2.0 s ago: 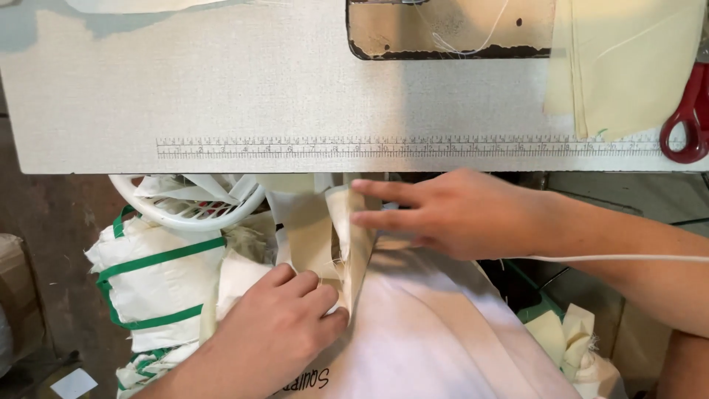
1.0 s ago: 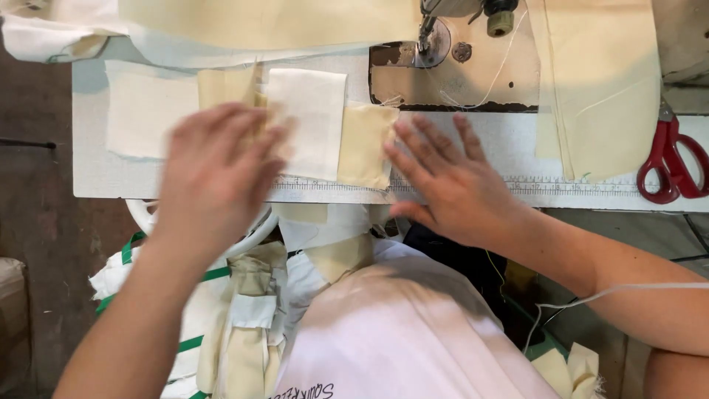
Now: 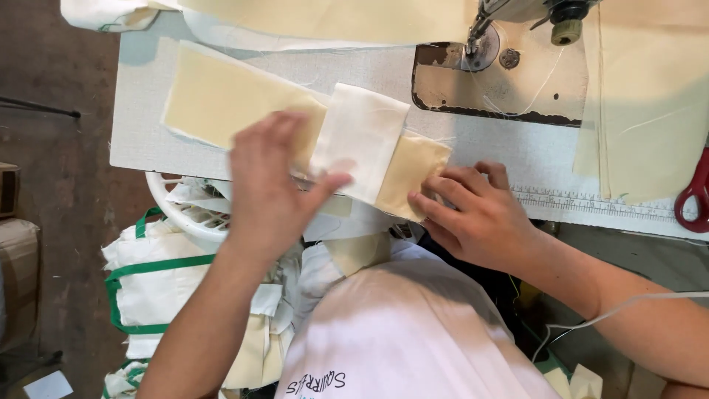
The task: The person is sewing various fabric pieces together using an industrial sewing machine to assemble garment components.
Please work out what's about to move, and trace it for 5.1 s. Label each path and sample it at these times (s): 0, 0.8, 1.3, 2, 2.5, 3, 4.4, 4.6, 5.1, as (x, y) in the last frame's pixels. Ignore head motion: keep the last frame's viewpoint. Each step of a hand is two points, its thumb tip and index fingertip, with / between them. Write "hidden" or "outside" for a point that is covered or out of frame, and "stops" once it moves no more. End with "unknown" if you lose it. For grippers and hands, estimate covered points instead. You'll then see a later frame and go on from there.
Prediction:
long cream and white joined fabric strip: (321, 133) (415, 158) (418, 159) (409, 153) (431, 143) (396, 152) (276, 85) (307, 118) (326, 118)
left hand: (352, 178)/(302, 117) (429, 117)/(424, 85) (437, 160)/(389, 132) (404, 137)/(376, 125) (440, 192)/(420, 116) (308, 99)/(330, 125) (351, 132)/(349, 126) (312, 75)/(309, 75) (313, 100)/(294, 49)
right hand: (423, 207)/(416, 199) (417, 139)/(424, 80) (438, 117)/(405, 134) (431, 116)/(409, 133) (429, 145)/(421, 135) (452, 132)/(436, 121) (417, 197)/(440, 161) (433, 179)/(442, 172) (487, 165)/(508, 181)

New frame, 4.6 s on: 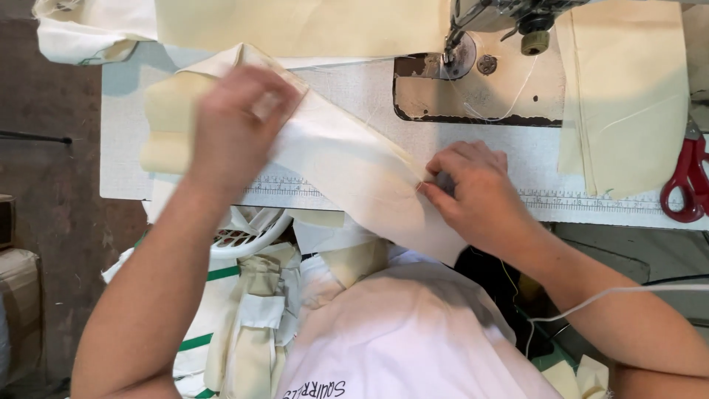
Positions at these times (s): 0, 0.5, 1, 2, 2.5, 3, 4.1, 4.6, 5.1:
long cream and white joined fabric strip: (294, 139) (312, 137) (302, 143) (241, 94) (243, 92) (228, 85) (217, 77) stops
left hand: (295, 96)/(292, 97) (298, 119)/(276, 70) (265, 105)/(250, 110) (438, 162)/(450, 134) (440, 159)/(453, 127) (417, 116)/(419, 82) (475, 182)/(473, 151) (478, 195)/(481, 174) outside
right hand: (423, 188)/(432, 180) (475, 171)/(497, 187) (503, 175)/(503, 173) (485, 104)/(500, 76) (467, 135)/(451, 106) (463, 110)/(475, 92) unknown

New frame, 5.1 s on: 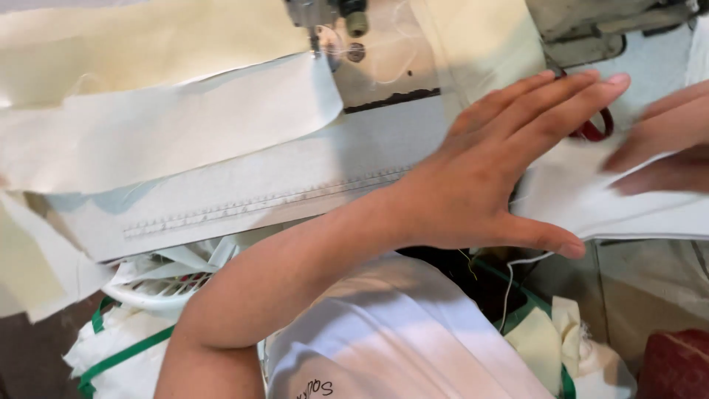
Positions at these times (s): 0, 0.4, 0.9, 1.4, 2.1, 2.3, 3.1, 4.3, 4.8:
white fabric piece: (615, 199) (250, 197) (220, 135) (177, 159) (173, 159) (173, 160) (183, 142) (120, 180) (120, 180)
cream fabric piece: hidden hidden hidden hidden hidden hidden hidden (391, 218) (248, 138)
left hand: (586, 254)/(609, 90) (210, 194)/(159, 196) (273, 56)/(271, 67) (286, 60)/(281, 68) (297, 71)/(283, 75) (296, 72)/(285, 79) (317, 99)/(303, 83) (358, 199)/(309, 200) (273, 59)/(273, 63)
right hand: (620, 192)/(608, 174) (357, 159)/(365, 153) (349, 90)/(344, 57) (331, 93)/(326, 94) (326, 109)/(325, 110) (325, 107)/(328, 110) (520, 58)/(548, 57) (428, 179)/(404, 149) (344, 78)/(338, 60)

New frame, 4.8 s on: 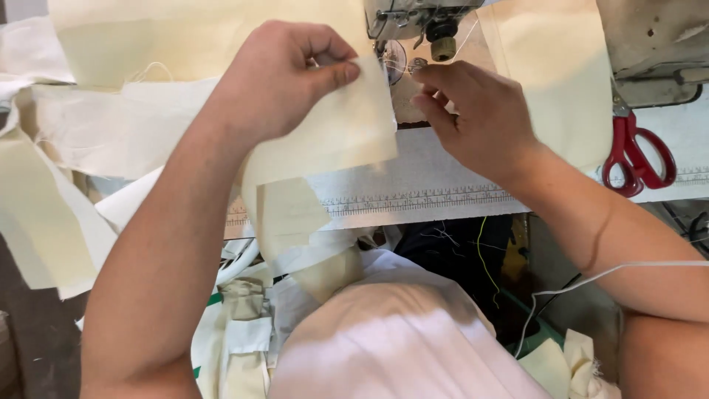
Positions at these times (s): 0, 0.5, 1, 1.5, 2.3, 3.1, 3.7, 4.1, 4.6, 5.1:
long cream and white joined fabric strip: (116, 127) (116, 127) (116, 127) (116, 127) (131, 118) (133, 100) (133, 99) (138, 90) (145, 47) (137, 37)
white fabric piece: (131, 199) (131, 199) (131, 199) (131, 199) (203, 145) (208, 135) (203, 136) (206, 129) (204, 82) (202, 80)
cream fabric piece: (316, 144) (323, 118) (333, 113) (343, 110) (340, 126) (329, 151) (324, 161) (321, 145) (315, 101) (319, 98)
left hand: (356, 69)/(353, 72) (362, 59)/(356, 59) (363, 64)/(364, 48) (375, 70)/(369, 71) (382, 90)/(372, 59) (390, 93)/(374, 56) (386, 91)/(371, 50) (377, 88)/(372, 50) (368, 45)/(349, 25) (365, 39)/(350, 14)
right hand: (421, 95)/(419, 77) (389, 107)/(390, 110) (392, 114)/(394, 117) (396, 122)/(399, 127) (402, 122)/(390, 101) (679, 105)/(700, 75) (414, 137)/(394, 122) (421, 124)/(395, 122) (431, 98)/(391, 76) (683, 90)/(706, 71)

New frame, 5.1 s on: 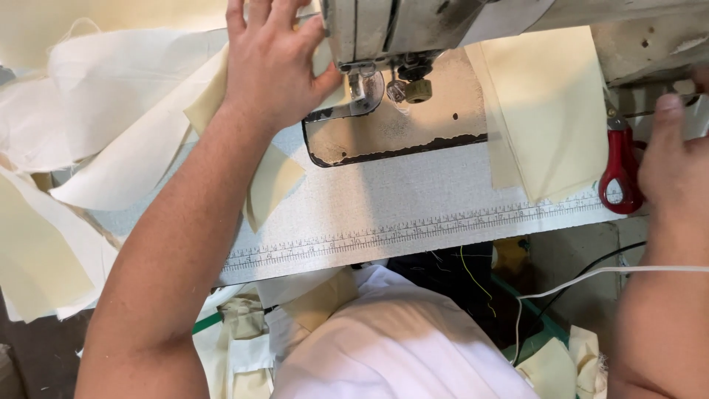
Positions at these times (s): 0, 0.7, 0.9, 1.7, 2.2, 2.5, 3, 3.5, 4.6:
long cream and white joined fabric strip: (72, 100) (18, 183) (7, 193) outside stops
white fabric piece: (144, 150) (137, 110) (129, 126) (61, 252) stops
cream fabric piece: (271, 166) (239, 102) stops
long cream and white joined fabric strip: (310, 294) (310, 294) (310, 294) (333, 295) (301, 240) (301, 243) (298, 315) (278, 282) (189, 183)
left hand: (332, 66)/(313, 40) (164, 102)/(74, 76) unknown
right hand: (671, 99)/(694, 78) (589, 187)/(564, 187) (440, 278)/(421, 276) (369, 291)/(354, 279) (318, 207)/(326, 197) (350, 252)/(362, 220) (325, 282)/(321, 195) (307, 254)/(266, 193) (403, 179)/(411, 172)

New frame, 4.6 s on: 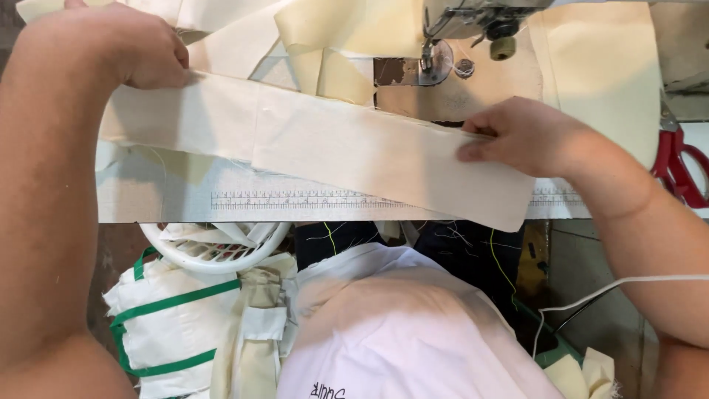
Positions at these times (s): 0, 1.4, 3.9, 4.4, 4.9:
long cream and white joined fabric strip: (266, 127) (264, 120) (244, 101) stops
left hand: (183, 72)/(181, 75) (455, 190)/(473, 148) (433, 267)/(421, 249) (455, 265)/(448, 245) (670, 210)/outside
right hand: (460, 152)/(466, 149) (515, 134)/(526, 114) unknown

